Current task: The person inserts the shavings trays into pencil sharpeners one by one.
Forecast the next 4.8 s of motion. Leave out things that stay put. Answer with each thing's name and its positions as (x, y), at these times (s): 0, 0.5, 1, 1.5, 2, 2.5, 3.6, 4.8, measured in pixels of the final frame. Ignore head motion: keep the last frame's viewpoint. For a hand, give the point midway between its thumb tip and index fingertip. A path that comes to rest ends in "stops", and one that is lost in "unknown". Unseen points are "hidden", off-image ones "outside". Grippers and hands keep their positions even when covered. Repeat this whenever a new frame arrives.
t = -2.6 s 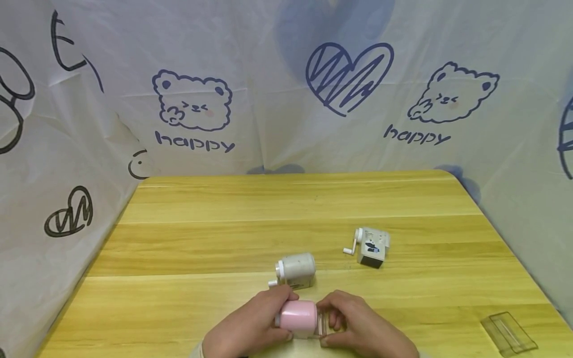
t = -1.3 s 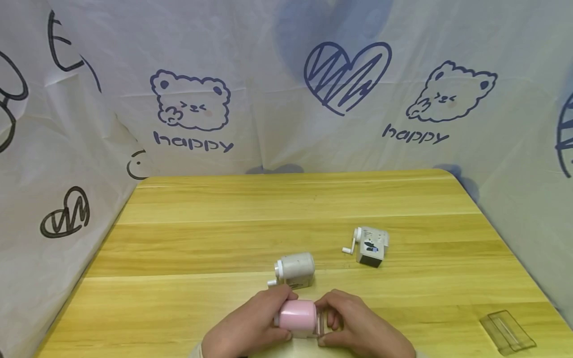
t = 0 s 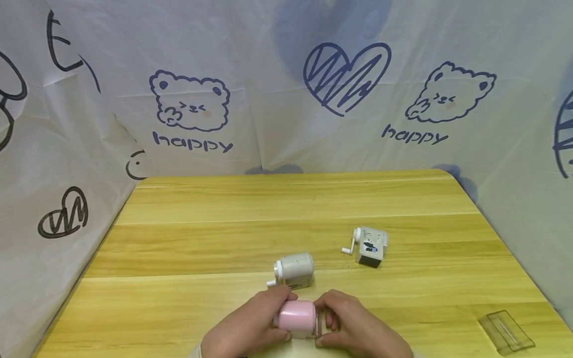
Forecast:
right hand: (311, 320) (310, 321) (309, 321) (309, 321) (309, 321) (307, 321) (304, 311) (301, 311)

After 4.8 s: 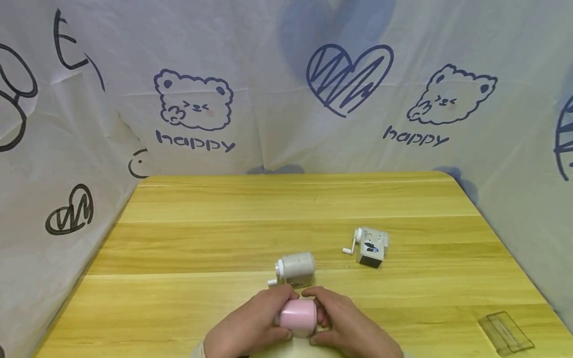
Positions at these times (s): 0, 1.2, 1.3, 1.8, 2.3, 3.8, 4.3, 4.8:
pink pencil sharpener: (298, 317) (297, 317) (298, 317) (297, 316) (262, 301) (236, 268) stops
white pencil sharpener: (371, 248) (371, 248) (371, 248) (371, 248) (371, 248) (371, 248) (380, 260) (378, 293)
clear shavings tray: (506, 333) (506, 333) (506, 333) (506, 333) (506, 333) (506, 333) (490, 322) (479, 315)
left hand: (292, 311) (294, 312) (294, 312) (293, 312) (261, 295) (362, 243) (369, 254) (363, 271)
right hand: (302, 309) (300, 310) (299, 310) (300, 310) (319, 301) unknown

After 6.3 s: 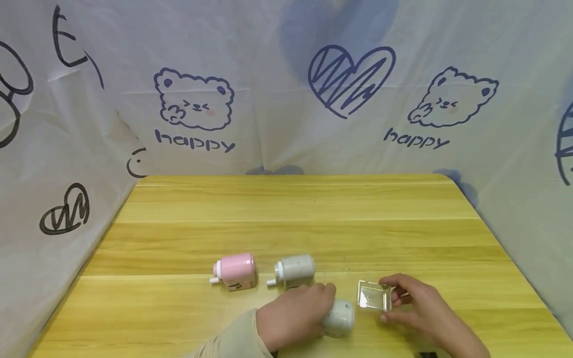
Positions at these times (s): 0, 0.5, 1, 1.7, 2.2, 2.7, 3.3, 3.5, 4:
clear shavings tray: (374, 296) (369, 309) (366, 314) stops
right hand: (373, 293) (369, 305) (364, 309) (357, 312) (357, 312) (357, 310) (358, 305) (356, 308) (357, 309)

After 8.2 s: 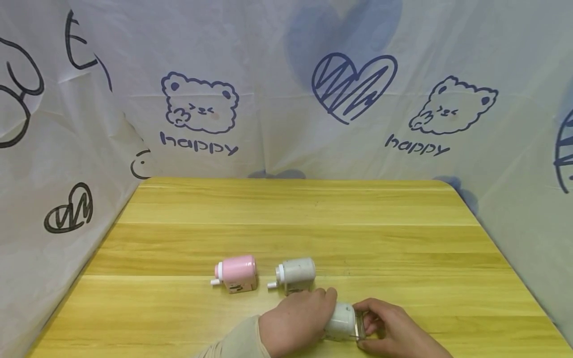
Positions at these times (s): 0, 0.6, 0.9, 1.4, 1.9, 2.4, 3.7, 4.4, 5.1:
right hand: (350, 317) (348, 318) (346, 318) (345, 319) (345, 319) (344, 321) (336, 313) stops

